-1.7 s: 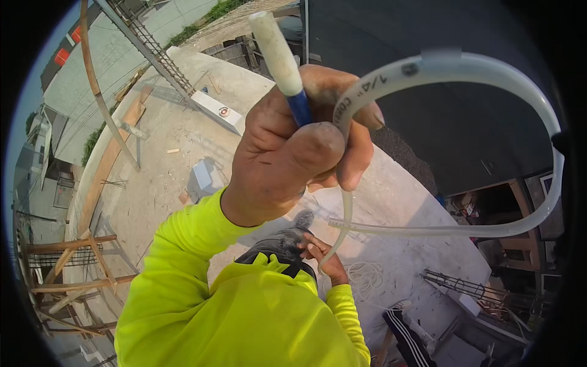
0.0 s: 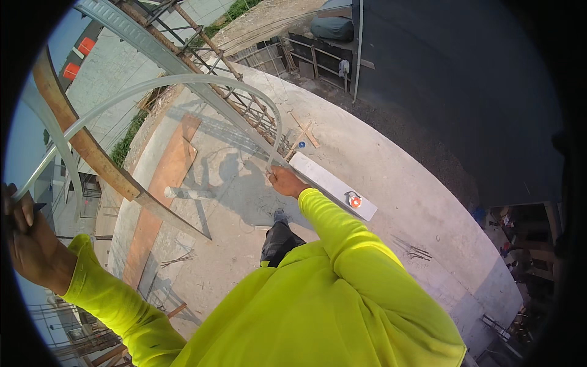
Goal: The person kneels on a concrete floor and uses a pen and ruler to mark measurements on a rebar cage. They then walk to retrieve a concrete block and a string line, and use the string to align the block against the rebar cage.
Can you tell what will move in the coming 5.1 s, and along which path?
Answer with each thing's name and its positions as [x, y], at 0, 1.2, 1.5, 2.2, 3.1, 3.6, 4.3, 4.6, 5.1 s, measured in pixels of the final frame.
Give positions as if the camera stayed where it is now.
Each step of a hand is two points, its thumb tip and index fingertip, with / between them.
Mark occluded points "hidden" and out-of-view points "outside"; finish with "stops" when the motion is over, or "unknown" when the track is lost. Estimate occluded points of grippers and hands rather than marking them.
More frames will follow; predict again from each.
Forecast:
clear plastic water-level hose: [174, 79] [271, 111] [286, 109] [287, 123] [275, 117] [267, 104] [291, 122] [300, 120] [277, 94]
blue marker pen with white cap: [18, 211] [220, 127] [237, 141] [245, 141] [289, 163] [280, 154] [273, 150] stops
left hand: [21, 172]/[24, 153] [226, 123]/[232, 117] [243, 136]/[248, 130] [251, 139]/[253, 137] [252, 138]/[255, 136] [250, 136]/[252, 133] [242, 137]/[242, 133] [268, 149]/[272, 149] [253, 127]/[252, 126]
right hand: [269, 176]/[271, 175] [283, 183]/[288, 177] [302, 174]/[299, 170] [262, 159]/[262, 152] [276, 168]/[274, 164] [275, 146]/[276, 143] [270, 144]/[272, 140] stops

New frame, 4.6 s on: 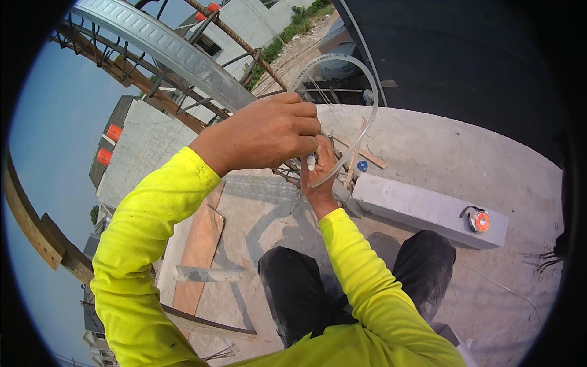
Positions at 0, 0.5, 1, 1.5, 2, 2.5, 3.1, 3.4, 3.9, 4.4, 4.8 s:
clear plastic water-level hose: [344, 58] [268, 7] [274, 20] [290, 26] [268, 36] [272, 34] [269, 42] [282, 29] [282, 29] [288, 33] [301, 43]
blue marker pen with white cap: [312, 161] [311, 157] [311, 162] [362, 163] [345, 143] [342, 147] [336, 159] [344, 161] [334, 158] [328, 155] [323, 164]
left hand: [295, 141]/[302, 138] [239, 91]/[236, 88] [243, 103]/[253, 96] [247, 102]/[259, 94] [249, 100]/[262, 91] [252, 98]/[259, 92] [256, 93]/[256, 91] [255, 94]/[257, 91] [255, 97]/[258, 91] [252, 102]/[260, 91] [252, 100]/[255, 94]
right hand: [304, 145]/[305, 137] [301, 144]/[302, 135] [302, 148]/[303, 138] [339, 139]/[335, 116] [311, 118]/[306, 110] [319, 130]/[320, 122] [314, 140]/[320, 133] [323, 142]/[327, 137] [313, 140]/[319, 133] [306, 143]/[313, 134] [300, 146]/[299, 139]

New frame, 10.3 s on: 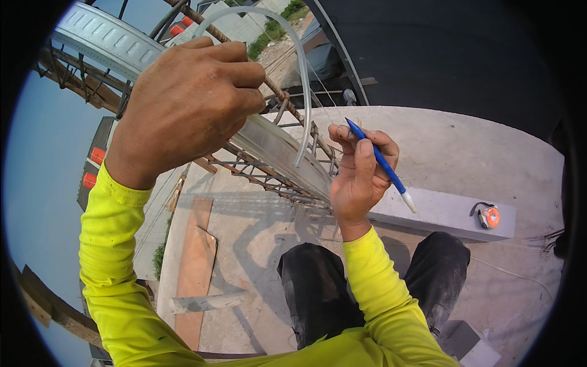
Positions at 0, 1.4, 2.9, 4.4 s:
clear plastic water-level hose: [261, 11] [277, 35] [275, 43] hidden
blue marker pen with white cap: [381, 161] [341, 175] [335, 181] hidden
right hand: [356, 143]/[359, 130] [305, 162]/[313, 145] [295, 165]/[307, 146] unknown

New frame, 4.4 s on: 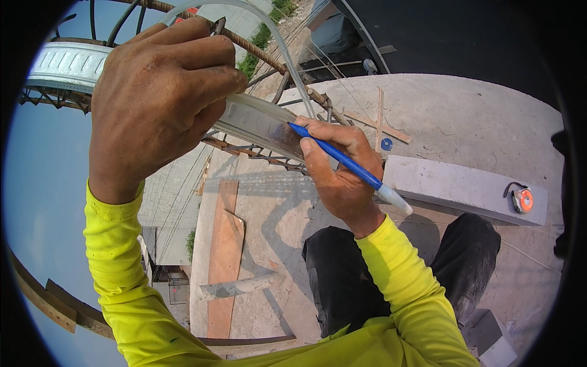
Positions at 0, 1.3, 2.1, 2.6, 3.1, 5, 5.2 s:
clear plastic water-level hose: hidden [256, 12] [253, 10] [268, 14] [274, 20] stops

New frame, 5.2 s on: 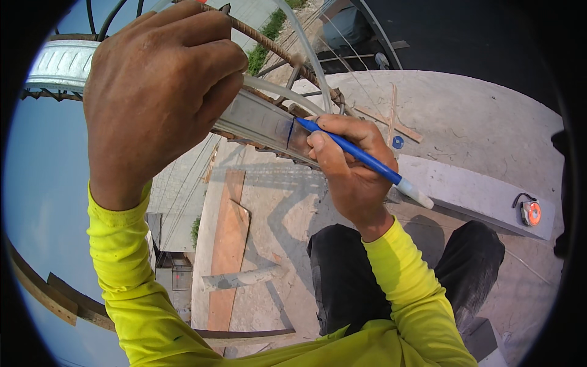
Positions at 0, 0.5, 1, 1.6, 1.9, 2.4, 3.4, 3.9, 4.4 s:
clear plastic water-level hose: [286, 11] [288, 11] [287, 11] outside hidden hidden hidden hidden hidden
blue marker pen with white cap: [365, 159] [372, 160] [351, 181] [419, 4] hidden hidden hidden hidden hidden
left hand: [226, 71]/[226, 61] [227, 72]/[225, 60] [227, 72]/[226, 60] [236, 76]/[234, 61] [228, 240]/[245, 234] outside/[495, 266] [350, 316]/[360, 308] [367, 298]/[366, 292] [524, 145]/[520, 155]
right hand: [318, 142]/[323, 125] [324, 140]/[329, 126] [303, 161]/[310, 144] [389, 16]/[365, 20] unknown

